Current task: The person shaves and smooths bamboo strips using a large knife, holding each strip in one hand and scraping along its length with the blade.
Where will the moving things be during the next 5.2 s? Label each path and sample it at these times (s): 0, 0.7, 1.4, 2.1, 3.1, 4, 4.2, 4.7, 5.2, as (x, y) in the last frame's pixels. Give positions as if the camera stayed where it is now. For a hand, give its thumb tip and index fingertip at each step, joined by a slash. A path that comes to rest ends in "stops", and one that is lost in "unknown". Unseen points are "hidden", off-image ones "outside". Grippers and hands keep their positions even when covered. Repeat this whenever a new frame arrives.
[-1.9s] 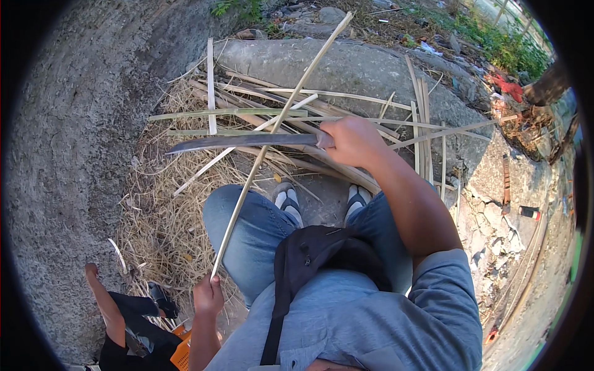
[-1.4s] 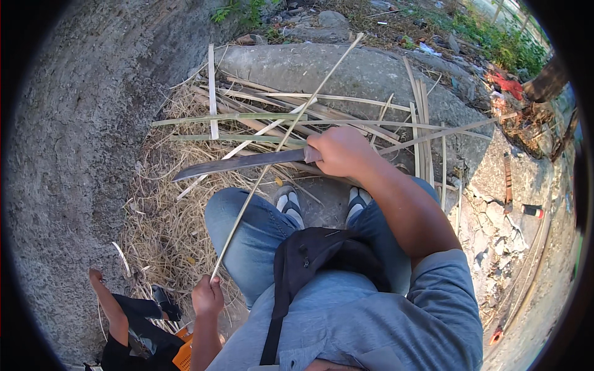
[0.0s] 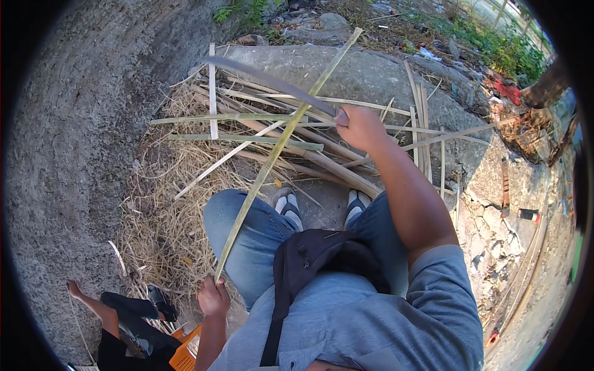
large machete knife: (278, 83) (297, 63) (294, 68) (285, 97) (267, 113) (252, 142) (262, 124) (265, 144) (259, 136)
long bamboo strip: (278, 149) (276, 151) (276, 151) (287, 164) (280, 157) (278, 157) (281, 160) (287, 164) (286, 160)
left hand: (220, 280)/(215, 284) (220, 280)/(216, 285) (218, 280)/(214, 286) (218, 299)/(216, 307) (219, 296)/(220, 304) stops
right hand: (338, 125)/(340, 120) (340, 122)/(343, 118) (339, 123)/(343, 118) (346, 132)/(347, 126) (341, 143)/(342, 137) (331, 151)/(331, 148) (339, 142)/(341, 140) (339, 146)/(341, 144) (341, 141)/(343, 136)

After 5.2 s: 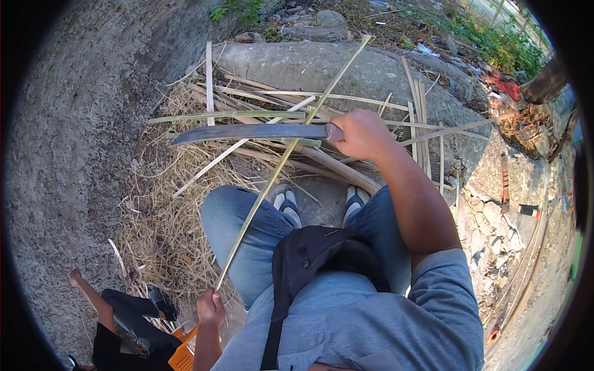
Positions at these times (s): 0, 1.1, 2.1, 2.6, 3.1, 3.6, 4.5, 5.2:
large machete knife: (258, 131) (256, 128) (298, 67) (325, 43) (287, 93) (310, 64) (255, 132) (253, 149)
long bamboo strip: (285, 156) (284, 153) (287, 157) (286, 155) (287, 157) (286, 165) (262, 147) (269, 155)
left hand: (218, 291)/(216, 299) (218, 291)/(215, 300) (220, 291)/(218, 296) (221, 290)/(218, 295) (223, 290)/(215, 292) (227, 292)/(227, 293) (218, 291)/(216, 301) (209, 288)/(207, 298)
right hand: (340, 136)/(342, 131) (339, 137)/(340, 131) (361, 113)/(365, 111) (364, 106)/(366, 105) (358, 126)/(359, 123) (370, 112)/(374, 107) (338, 144)/(343, 136) (328, 155)/(329, 149)

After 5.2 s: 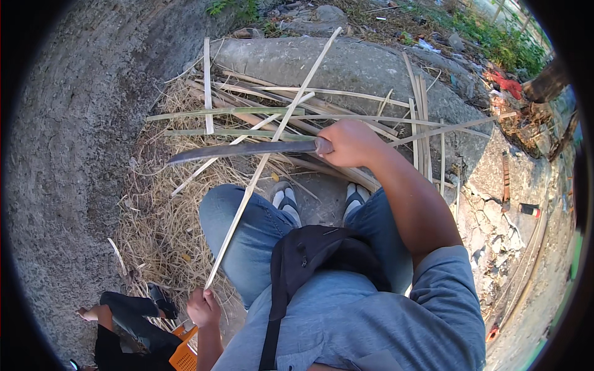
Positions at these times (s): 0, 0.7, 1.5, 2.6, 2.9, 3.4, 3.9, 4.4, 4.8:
large machete knife: (251, 148) (245, 131) (241, 166) (239, 159) (242, 146) (252, 126) (257, 115) (262, 111) (249, 153)
right hand: (327, 154)/(328, 148) (324, 142)/(324, 141) (317, 162)/(316, 157) (319, 161)/(317, 156) (319, 154)/(320, 150) (327, 144)/(326, 138) (329, 134)/(332, 135) (334, 134)/(335, 133) (327, 152)/(328, 149)

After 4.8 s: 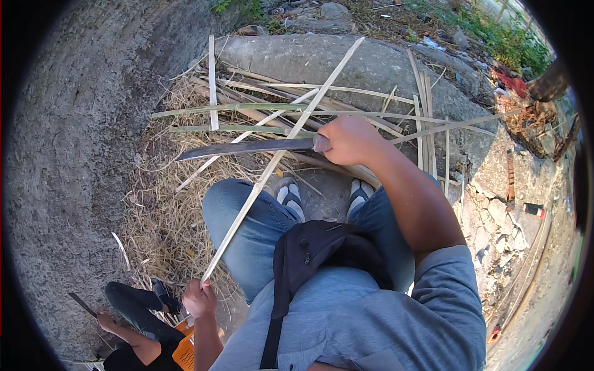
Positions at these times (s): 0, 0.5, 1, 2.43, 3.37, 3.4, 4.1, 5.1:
large machete knife: (252, 147) (250, 156) (252, 142) (263, 100) (245, 146) (243, 152) (246, 150) (251, 110)
long bamboo strip: (278, 154) (278, 155) (276, 151) (275, 149) (268, 142) stops
right hand: (330, 145)/(331, 142) (324, 154)/(324, 149) (326, 149)/(327, 145) (339, 127)/(341, 127) (325, 149)/(324, 144) (324, 151)/(323, 146) (328, 144)/(329, 137) (334, 127)/(334, 123)

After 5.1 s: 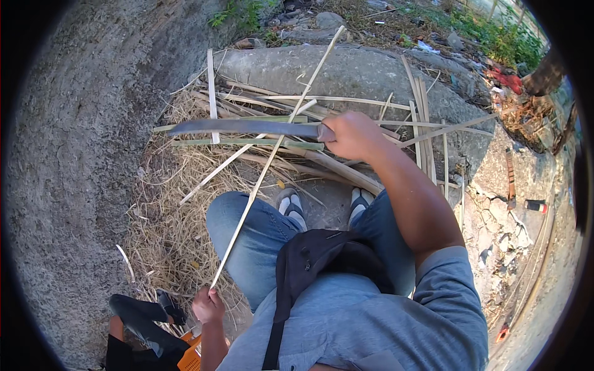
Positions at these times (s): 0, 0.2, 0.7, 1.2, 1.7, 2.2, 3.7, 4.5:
large machete knife: (251, 126) (250, 169) (257, 158) (266, 120) (301, 61) (260, 119) (275, 90) (272, 96)
right hand: (331, 139)/(331, 136) (328, 158)/(329, 151) (334, 149)/(336, 144) (343, 133)/(345, 130) (357, 113)/(356, 109) (338, 134)/(341, 131) stops

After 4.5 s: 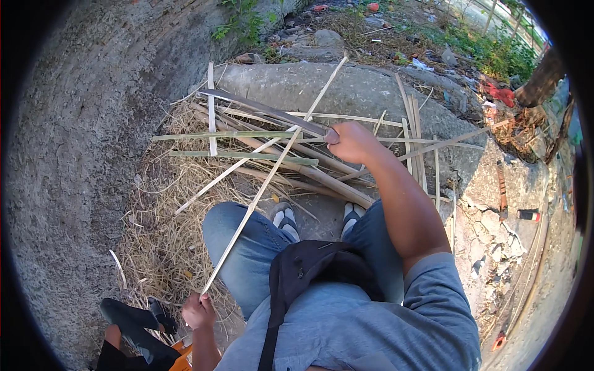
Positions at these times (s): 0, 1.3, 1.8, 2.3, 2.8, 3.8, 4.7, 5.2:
large machete knife: (269, 110) (268, 114) (248, 150) (253, 140) (279, 89) (256, 153) (243, 193) (260, 127)
left hand: (205, 293)/(202, 301) (206, 294)/(201, 302) (207, 294)/(202, 302) (207, 295)/(201, 302) (206, 293)/(204, 303) (214, 292)/(211, 304) (218, 289)/(214, 300) (219, 290)/(213, 298)
right hand: (333, 144)/(334, 141) (331, 142)/(333, 140) (322, 155)/(323, 152) (326, 155)/(326, 149) (333, 137)/(335, 133) (325, 160)/(328, 156) (314, 179)/(313, 175) (328, 149)/(328, 146)

